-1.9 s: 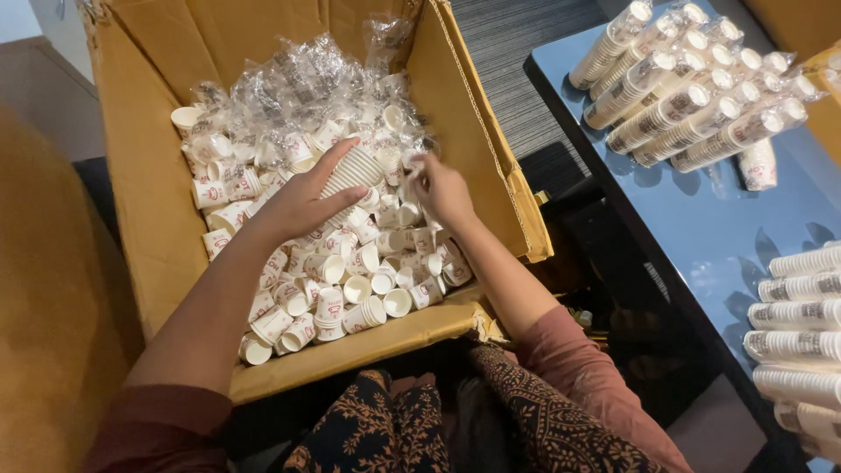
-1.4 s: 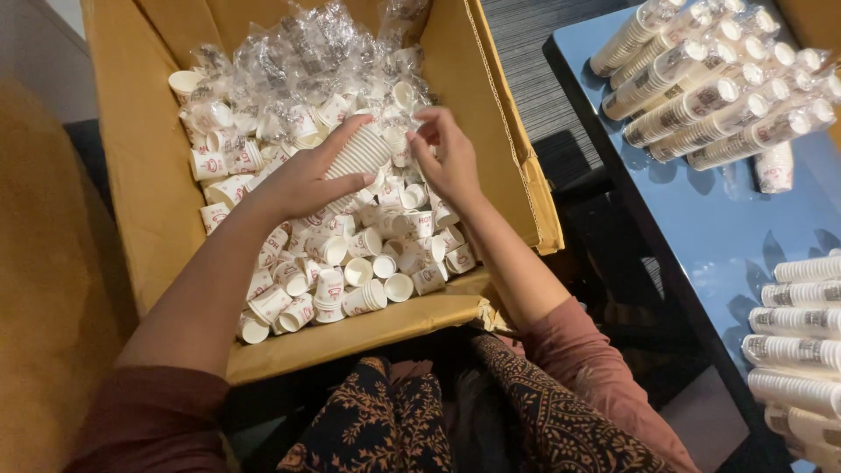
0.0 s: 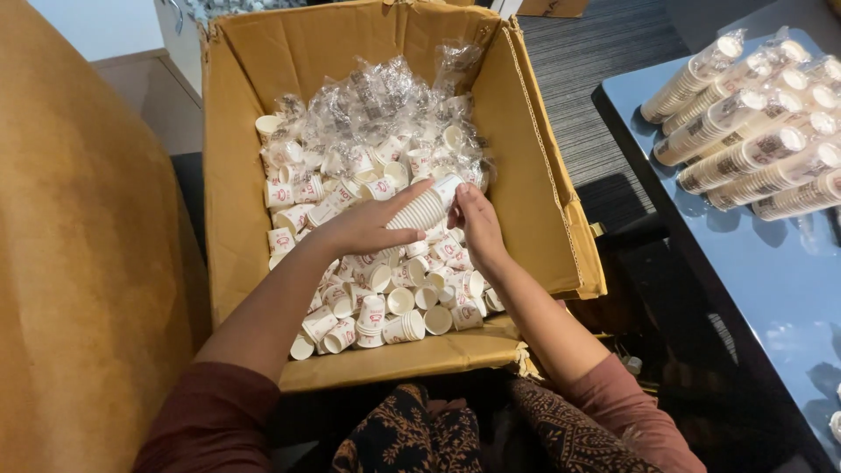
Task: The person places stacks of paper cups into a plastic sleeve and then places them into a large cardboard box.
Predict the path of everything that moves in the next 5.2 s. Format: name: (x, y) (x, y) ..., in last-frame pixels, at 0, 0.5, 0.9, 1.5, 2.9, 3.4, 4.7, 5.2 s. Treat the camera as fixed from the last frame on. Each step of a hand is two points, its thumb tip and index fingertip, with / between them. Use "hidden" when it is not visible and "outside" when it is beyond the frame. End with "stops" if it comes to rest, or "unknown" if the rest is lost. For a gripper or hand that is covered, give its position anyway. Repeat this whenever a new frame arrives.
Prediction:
tall stack of white paper cups: (418, 212) (414, 219) (411, 225) (413, 228) (421, 219) (408, 246) (822, 270) (817, 263)
left hand: (416, 239)/(426, 180) (414, 244)/(427, 189) (413, 248)/(426, 196) (412, 246)/(423, 192) (422, 245)/(433, 188) (415, 207)/(431, 202) (634, 269)/(621, 245) (341, 225)/(339, 171)
right hand: (463, 188)/(451, 203) (448, 205)/(447, 191) (446, 260)/(450, 238) (439, 206)/(427, 182) (457, 199)/(463, 163) (416, 265)/(411, 187) (772, 262)/(815, 279) (740, 265)/(821, 284)

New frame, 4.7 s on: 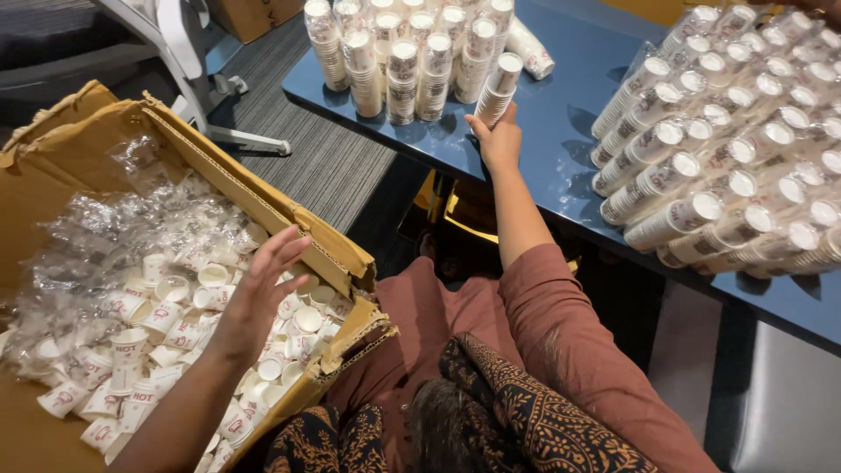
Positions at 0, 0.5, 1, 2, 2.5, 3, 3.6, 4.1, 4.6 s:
tall stack of white paper cups: (497, 92) (483, 94) (430, 75) stops
short stack of white paper cups: hidden hidden hidden (188, 302) (138, 282) (88, 363) (79, 370) (102, 361) (73, 354)
left hand: (262, 264)/(293, 228) (117, 397)/(79, 353) (109, 405)/(82, 366) (109, 392)/(93, 352) (104, 385)/(78, 348) (123, 370)/(107, 342) (105, 379)/(74, 341) (130, 380)/(92, 323) (111, 346)/(64, 340)
right hand: (467, 115)/(502, 100) (451, 134)/(505, 102) (282, 230)/(288, 207) (194, 316)/(175, 293) (148, 299)/(113, 272) (127, 372)/(32, 351) (180, 343)/(174, 345) (117, 340)/(116, 331) (191, 411)/(201, 384)

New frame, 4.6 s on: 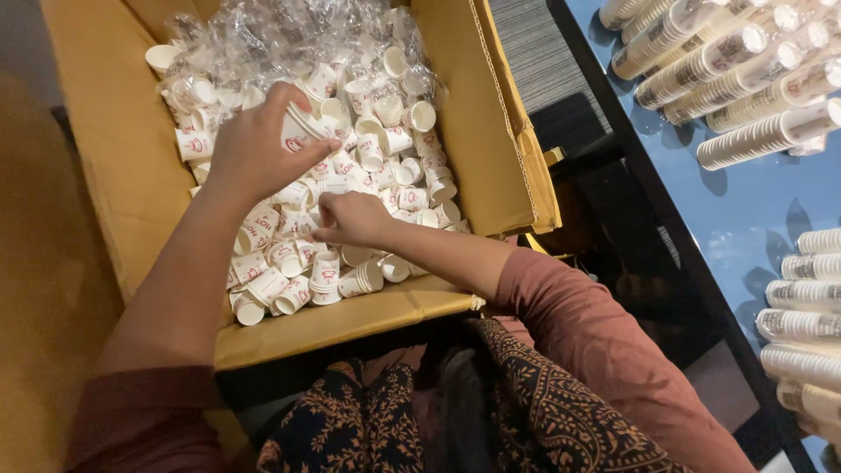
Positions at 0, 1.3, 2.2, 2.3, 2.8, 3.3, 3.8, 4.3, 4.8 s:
short stack of white paper cups: (301, 127) (288, 120) (286, 129) (283, 126) (289, 126) (286, 126) (292, 128) (319, 155) (344, 168)
left hand: (334, 147)/(300, 108) (319, 141)/(294, 101) (311, 153)/(296, 102) (307, 150)/(294, 99) (320, 154)/(287, 62) (324, 146)/(295, 110) (323, 150)/(297, 107) (338, 188)/(349, 125) (368, 185)/(352, 151)
right hand: (315, 239)/(332, 223) (341, 164)/(338, 154) (303, 199)/(283, 176) (318, 202)/(302, 181) (316, 119)/(314, 113) (331, 203)/(324, 183) (382, 155)/(381, 133) (328, 153)/(338, 159) (399, 208)/(395, 197)

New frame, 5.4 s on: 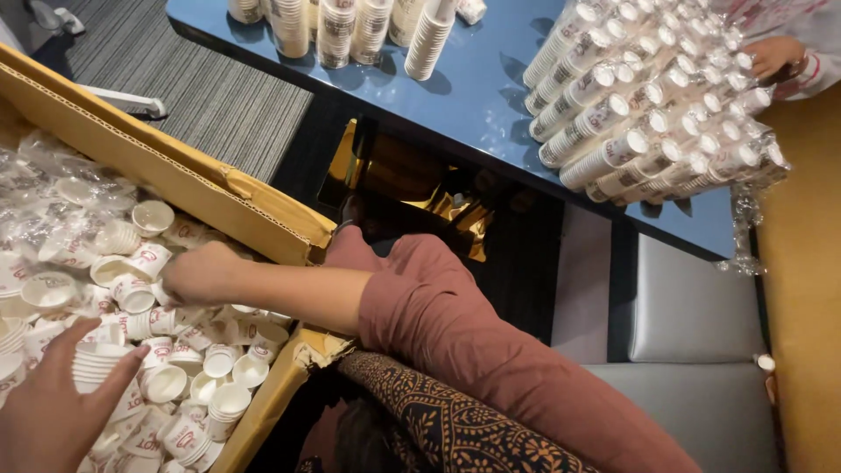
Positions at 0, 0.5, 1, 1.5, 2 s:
short stack of white paper cups: (99, 368) (97, 345) (77, 353) (78, 358) (78, 342)
white paper cup with red print: hidden hidden (149, 288) (160, 295) (113, 310)
left hand: (139, 358)/(87, 327) (132, 337)/(86, 317) (113, 350)/(64, 321) (119, 353)/(70, 326) (104, 351)/(41, 321)
right hand: (171, 313)/(186, 296) (120, 265)/(118, 252) (144, 297)/(167, 277) (156, 295)/(155, 275) (141, 313)/(130, 301)

